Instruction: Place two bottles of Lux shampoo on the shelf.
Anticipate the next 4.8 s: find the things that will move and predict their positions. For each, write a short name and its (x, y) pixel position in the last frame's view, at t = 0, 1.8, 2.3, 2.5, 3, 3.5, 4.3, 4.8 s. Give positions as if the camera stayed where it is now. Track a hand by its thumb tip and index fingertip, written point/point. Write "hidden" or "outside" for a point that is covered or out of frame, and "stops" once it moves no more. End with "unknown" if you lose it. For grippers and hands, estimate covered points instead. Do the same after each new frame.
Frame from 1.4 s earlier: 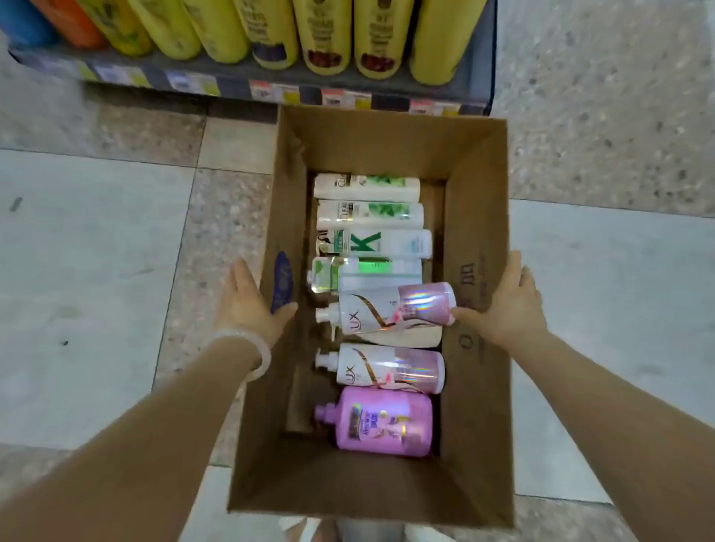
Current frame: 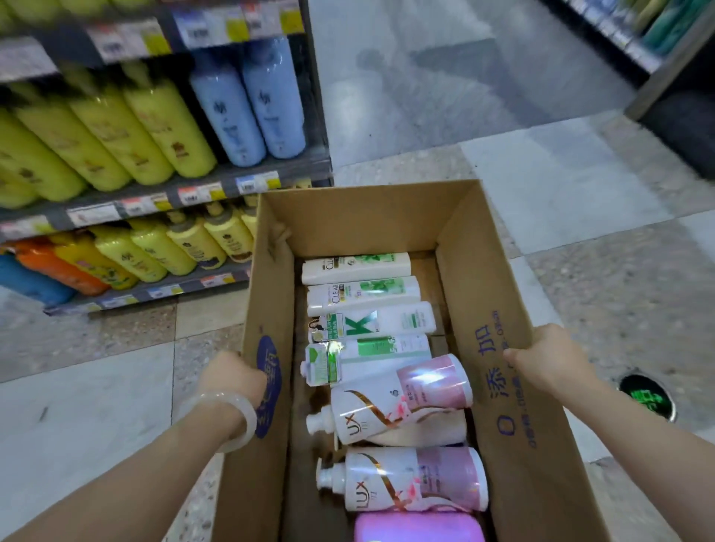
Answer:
open cardboard box: (385, 386) outside outside outside outside outside outside outside
right hand: (505, 350)/(514, 357) outside outside outside outside outside outside outside

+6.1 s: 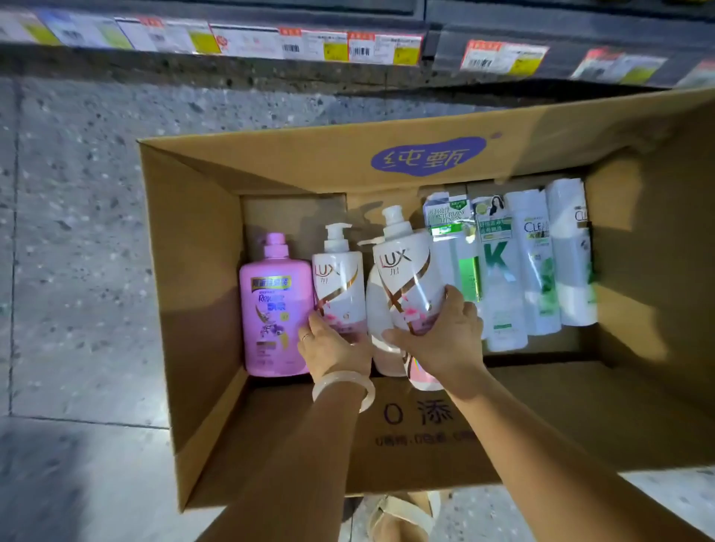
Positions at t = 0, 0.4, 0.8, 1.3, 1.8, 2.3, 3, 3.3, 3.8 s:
white and pink Lux pump bottle: (411, 296) (420, 303) (424, 305) (520, 256) hidden hidden hidden hidden hidden
white and pink Lux pump bottle: (341, 302) (347, 304) (348, 306) (394, 257) hidden hidden hidden hidden hidden
left hand: (362, 332)/(316, 315) (372, 321)/(330, 308) (380, 313)/(321, 295) (446, 288)/(363, 230) unknown
right hand: (385, 332)/(440, 291) (393, 335)/(445, 302) (401, 338)/(440, 310) (457, 308)/(530, 271) unknown

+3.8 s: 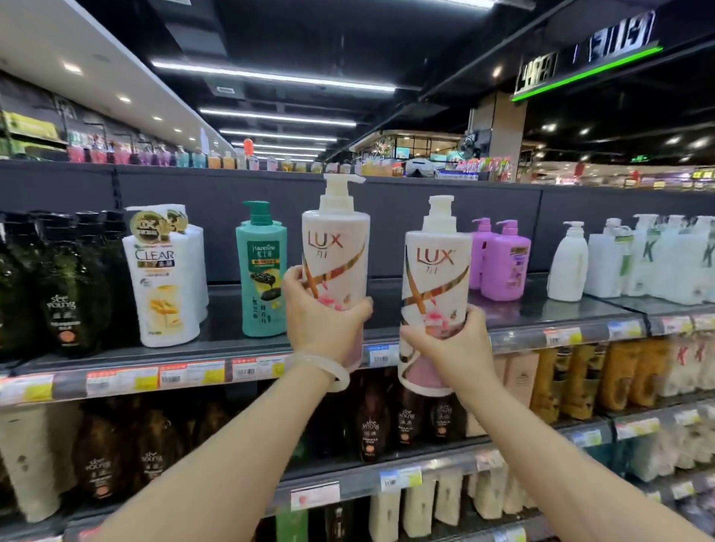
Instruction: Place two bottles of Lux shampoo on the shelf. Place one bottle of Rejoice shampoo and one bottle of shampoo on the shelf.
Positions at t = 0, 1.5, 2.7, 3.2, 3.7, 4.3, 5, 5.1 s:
white and pink Lux pump bottle: (435, 304) (390, 274) stops
left hand: (370, 300)/(316, 267) (362, 291)/(313, 265) (351, 311)/(315, 291) (351, 311)/(315, 291) (352, 310)/(305, 282) (336, 361)/(301, 331) outside outside
right hand: (401, 332)/(445, 304) (370, 304)/(396, 270) (371, 309)/(394, 277) (371, 309)/(393, 277) (371, 309)/(397, 275) (347, 361)/(380, 321) outside outside

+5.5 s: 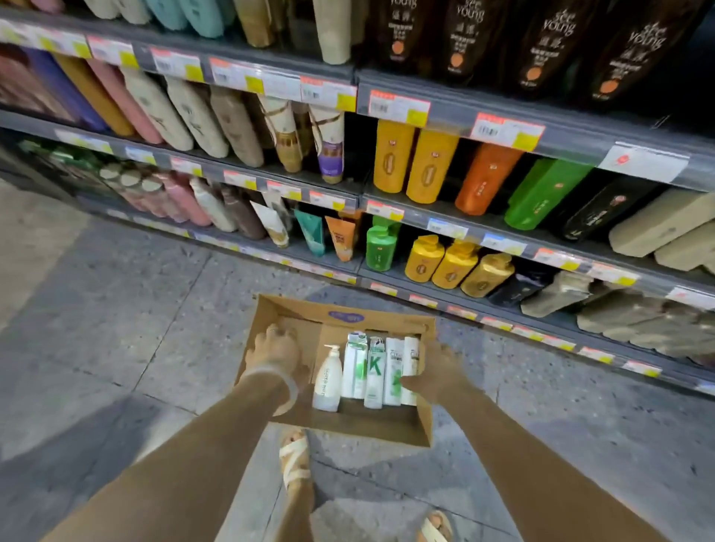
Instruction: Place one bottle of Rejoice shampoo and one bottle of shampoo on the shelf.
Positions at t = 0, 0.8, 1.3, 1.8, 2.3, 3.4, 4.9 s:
pink Rejoice pump bottle: hidden (279, 355) (284, 362) (289, 361) (295, 337) outside hidden
white Super Mild pump bottle: (328, 381) (328, 381) (323, 379) (322, 375) (331, 342) outside hidden
left hand: (304, 361)/(292, 335) (290, 376)/(273, 359) (298, 373)/(267, 360) (302, 371)/(272, 355) (311, 345)/(276, 329) outside unknown
right hand: (396, 376)/(424, 341) (319, 380)/(340, 367) (311, 382)/(336, 373) (307, 378)/(334, 364) (312, 345)/(345, 331) unknown

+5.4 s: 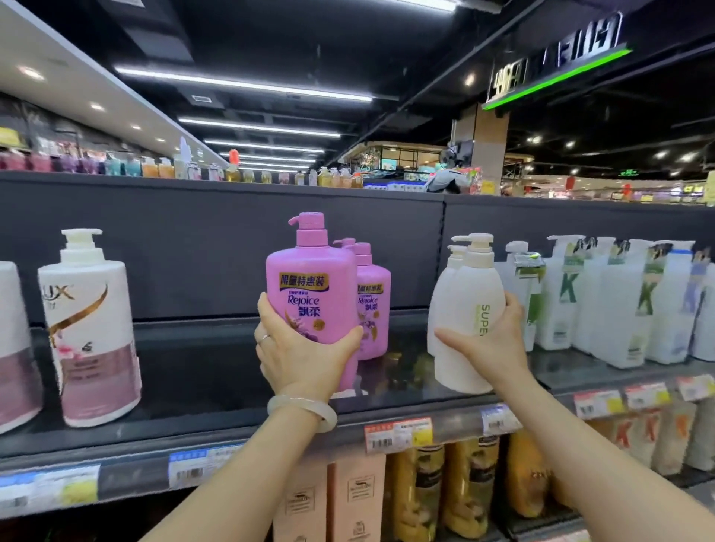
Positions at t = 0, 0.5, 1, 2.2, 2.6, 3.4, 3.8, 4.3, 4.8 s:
pink Rejoice pump bottle: (313, 313) (361, 312) (345, 317) (291, 308) (291, 308) (290, 303) (290, 305) stops
left hand: (365, 328)/(273, 285) (393, 325)/(308, 290) (378, 330)/(292, 298) (326, 328)/(251, 303) (324, 336)/(249, 301) (322, 335)/(249, 304) (322, 338)/(252, 305) (329, 338)/(258, 307) (328, 341)/(251, 309)
right hand: (439, 331)/(491, 287) (454, 336)/(491, 295) (447, 302)/(473, 268) (340, 361)/(349, 327) (344, 340)/(397, 298) (324, 322)/(394, 301) (328, 329)/(394, 303) (329, 331)/(395, 304) (328, 336)/(403, 309)

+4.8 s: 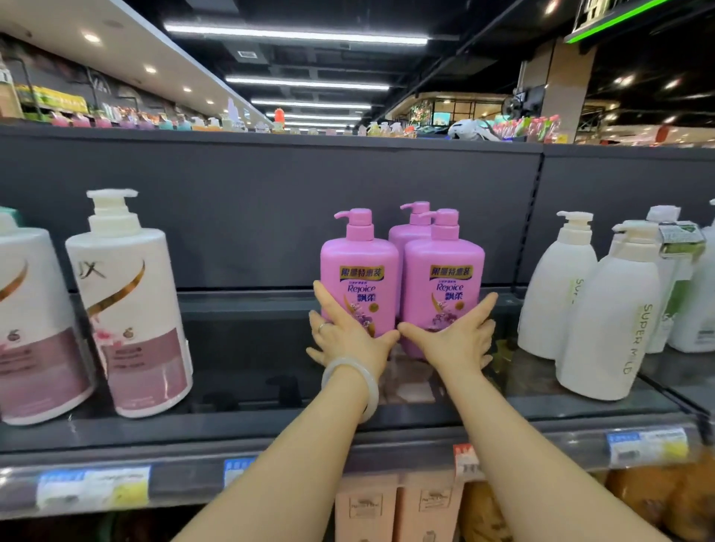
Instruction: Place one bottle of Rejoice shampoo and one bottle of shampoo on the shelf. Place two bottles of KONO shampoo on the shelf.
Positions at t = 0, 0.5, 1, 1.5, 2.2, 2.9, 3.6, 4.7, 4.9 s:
pink Rejoice pump bottle: (360, 288) (347, 296) stops
pink Rejoice pump bottle: (442, 291) (414, 311) stops
left hand: (401, 327)/(310, 284) (255, 394)/(203, 329) outside unknown
right hand: (400, 320)/(495, 291) (282, 359)/(345, 297) outside outside outside outside outside unknown

